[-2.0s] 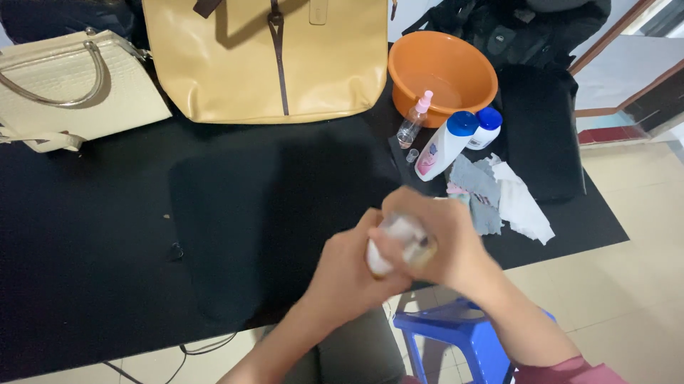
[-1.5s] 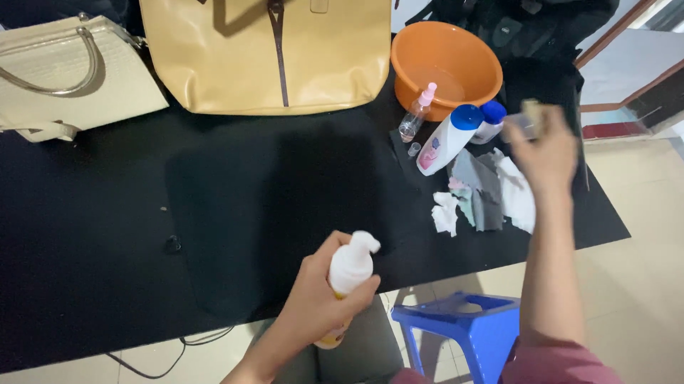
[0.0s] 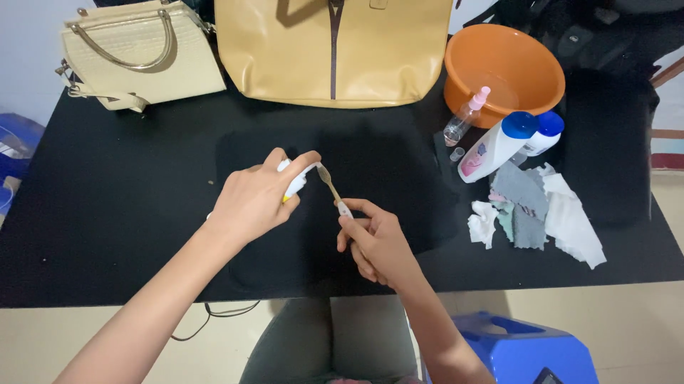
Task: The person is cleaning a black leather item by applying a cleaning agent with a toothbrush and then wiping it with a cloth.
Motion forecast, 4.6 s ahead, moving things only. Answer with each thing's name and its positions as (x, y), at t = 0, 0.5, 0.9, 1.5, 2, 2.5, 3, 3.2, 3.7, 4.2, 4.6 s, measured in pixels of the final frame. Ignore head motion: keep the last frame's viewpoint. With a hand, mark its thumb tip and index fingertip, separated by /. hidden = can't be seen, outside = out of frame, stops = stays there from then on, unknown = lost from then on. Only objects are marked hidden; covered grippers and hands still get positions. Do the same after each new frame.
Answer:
white and yellow foam pump bottle: (267, 192) (268, 193) (265, 192) (278, 185) (271, 162) (341, 137) (628, 160) (590, 144) (559, 143) stops
toothbrush with white handle: (344, 210) (343, 210) (344, 210) (346, 211) (352, 209) (411, 235) outside outside outside (462, 221) (326, 251)
left hand: (289, 194)/(315, 158) (293, 193)/(313, 165) (292, 192)/(317, 165) (297, 188)/(321, 150) (302, 149)/(266, 100) (356, 127)/(340, 77) (634, 189)/(664, 115) (606, 155)/(624, 99) (576, 147)/(580, 101) (397, 247)/(413, 231) (218, 262)/(216, 254)
right hand: (343, 219)/(336, 204) (344, 220)/(337, 207) (343, 219)/(338, 206) (345, 216)/(337, 206) (357, 228)/(350, 207) (419, 247)/(406, 227) outside outside outside/(681, 303) (456, 246)/(454, 222) (333, 267)/(320, 246)

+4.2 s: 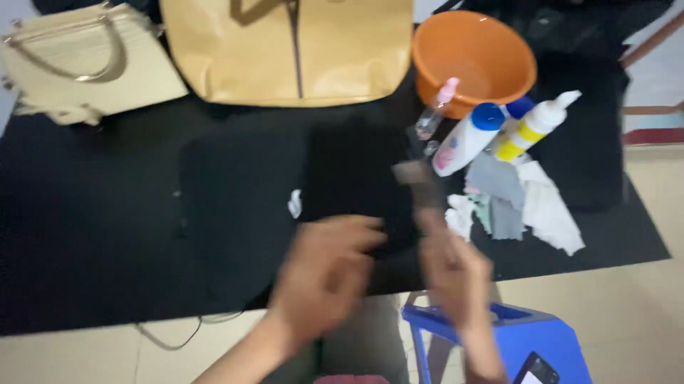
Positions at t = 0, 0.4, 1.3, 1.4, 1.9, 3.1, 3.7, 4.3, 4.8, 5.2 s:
toothbrush with white handle: (436, 219) (300, 258) (311, 288) (285, 301) (272, 315) (329, 266) (304, 292) (228, 296) (301, 290) (323, 279)
left hand: (359, 258)/(377, 238) (188, 278)/(186, 269) (219, 265)/(211, 275) (219, 265)/(210, 275) (219, 265)/(210, 273) (202, 236)/(205, 265) (293, 298)/(305, 256) (219, 261)/(255, 260) (193, 243)/(192, 242) (216, 228)/(205, 236)
right hand: (431, 244)/(428, 220) (308, 274)/(294, 254) (322, 321)/(308, 290) (300, 329)/(285, 301) (287, 343)/(272, 329) (340, 294)/(335, 265) (318, 323)/(309, 299) (304, 303)/(296, 272) (319, 327)/(314, 290) (337, 319)/(329, 288)

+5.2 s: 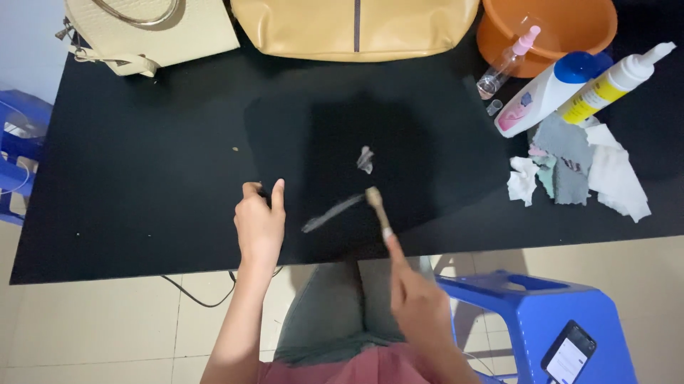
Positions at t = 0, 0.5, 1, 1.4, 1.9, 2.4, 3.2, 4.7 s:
toothbrush with white handle: (387, 234) (395, 236) (342, 265) (378, 227) (330, 222) (263, 183) (241, 191) (264, 220)
small crumpled white wipe: (523, 180) (523, 180) (523, 180) (523, 180) (523, 180) (523, 180) (520, 178) (305, 224)
left hand: (278, 181)/(264, 190) (281, 193)/(272, 214) (280, 194)/(271, 212) (280, 193)/(270, 214) (339, 195)/(370, 203) (277, 149)/(301, 160) (255, 165)/(273, 169) (290, 209)/(271, 219)
right hand: (400, 272)/(394, 242) (402, 277)/(398, 244) (366, 306)/(348, 274) (396, 263)/(384, 232) (531, 193)/(524, 194) (590, 2)/(571, 14) (524, 177)/(525, 171) (320, 228)/(311, 239)

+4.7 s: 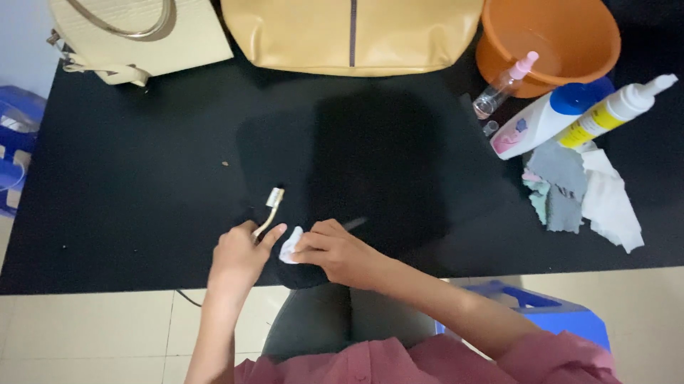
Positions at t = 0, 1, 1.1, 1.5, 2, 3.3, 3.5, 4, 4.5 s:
small crumpled white wipe: (292, 245) (301, 254) (324, 247) (363, 177) (394, 202) (523, 205) stops
gray and mauve cloth with zigzag edges: (558, 170) (558, 170) (558, 170) (558, 170) (558, 170) (558, 170) (555, 159) outside (315, 165)
left hand: (278, 227)/(259, 235) (281, 225)/(266, 247) (280, 226)/(264, 249) (281, 228)/(267, 248) (279, 226)/(264, 240) (277, 224)/(259, 255) (279, 225)/(258, 254) (280, 223)/(262, 252) (272, 217)/(268, 241)
right hand: (306, 251)/(296, 262) (312, 270)/(297, 270) (332, 269)/(320, 264) (364, 190)/(349, 188) (408, 216)/(396, 220) (567, 181)/(584, 159) (556, 171)/(561, 157) outside (338, 209)/(306, 184)

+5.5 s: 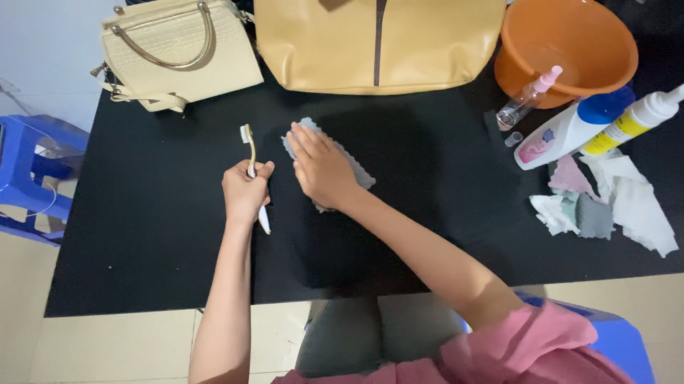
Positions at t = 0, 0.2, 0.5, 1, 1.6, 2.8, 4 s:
toothbrush with white handle: (253, 177) (253, 177) (252, 176) (253, 176) (250, 179) (263, 246) (265, 247)
gray and mauve cloth with zigzag edges: (327, 165) (348, 157) (386, 146) (449, 131) (465, 130) (312, 229) (416, 204)
left hand: (267, 164)/(266, 174) (267, 166)/(267, 174) (267, 167)/(268, 175) (267, 166)/(268, 174) (269, 164)/(268, 177) (281, 231)/(283, 250) (287, 234)/(285, 243)
right hand: (295, 161)/(287, 135) (316, 152)/(310, 126) (356, 138)/(352, 113) (421, 120)/(419, 96) (447, 101)/(436, 89) (272, 231)/(262, 208) (379, 206)/(389, 167)

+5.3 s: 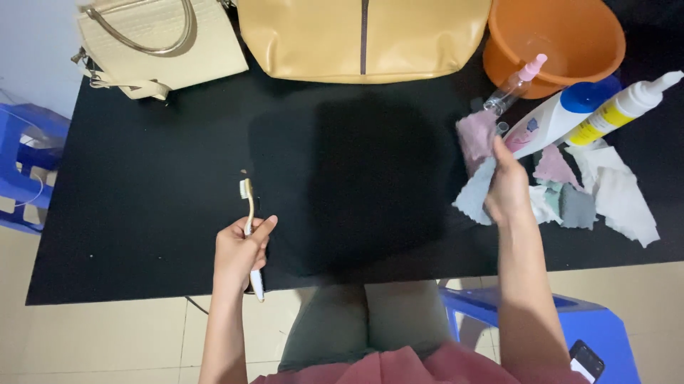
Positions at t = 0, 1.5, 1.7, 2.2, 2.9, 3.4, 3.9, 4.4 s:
toothbrush with white handle: (248, 233) (244, 203) (244, 202) (245, 202) (239, 204) (238, 161) (235, 154) (235, 152)
gray and mauve cloth with zigzag edges: (478, 165) (321, 180) (350, 170) (447, 138) (441, 120) (274, 134) (295, 134) (369, 113)
left hand: (273, 221)/(268, 230) (261, 190)/(258, 200) (262, 191)/(260, 203) (264, 193)/(261, 204) (254, 179)/(257, 187) (249, 143)/(252, 151) stops
right hand: (510, 131)/(486, 132) (291, 190)/(282, 160) (319, 179)/(313, 148) (416, 137)/(419, 110) (451, 82)/(434, 89) (246, 141)/(237, 114) (269, 135)/(261, 108) (345, 110)/(342, 87)

